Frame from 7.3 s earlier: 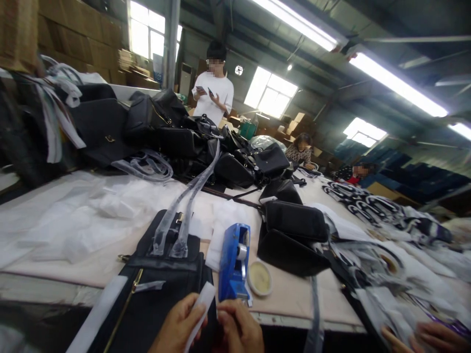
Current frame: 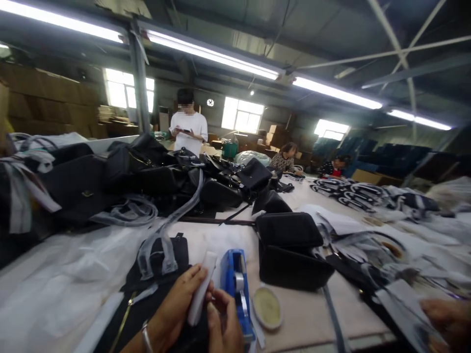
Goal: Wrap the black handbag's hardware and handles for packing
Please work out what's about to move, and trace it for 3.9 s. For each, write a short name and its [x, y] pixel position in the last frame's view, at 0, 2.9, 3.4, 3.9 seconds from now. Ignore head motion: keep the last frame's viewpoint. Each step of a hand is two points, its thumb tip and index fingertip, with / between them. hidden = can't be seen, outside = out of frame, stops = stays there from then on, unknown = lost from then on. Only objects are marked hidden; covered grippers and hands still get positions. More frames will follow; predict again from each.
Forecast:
white paper-wrapped handbag strap: [202, 286] hidden [205, 293] [205, 296]
piece of clear tape: hidden hidden [238, 281] [243, 312]

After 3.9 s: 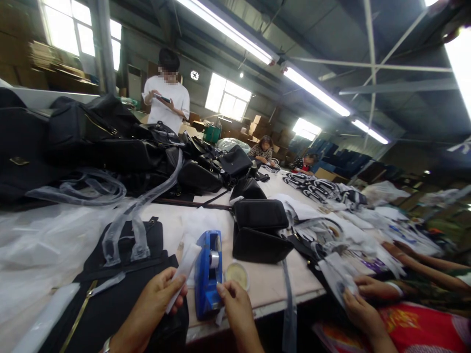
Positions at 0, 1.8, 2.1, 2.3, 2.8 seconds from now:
piece of clear tape: [219, 283] [218, 319] [204, 295] [189, 275] [191, 271]
right hand: [220, 282]/[221, 296] [209, 332]/[212, 339] [207, 300]/[202, 300] [196, 279]/[186, 284] [195, 271]/[201, 252]

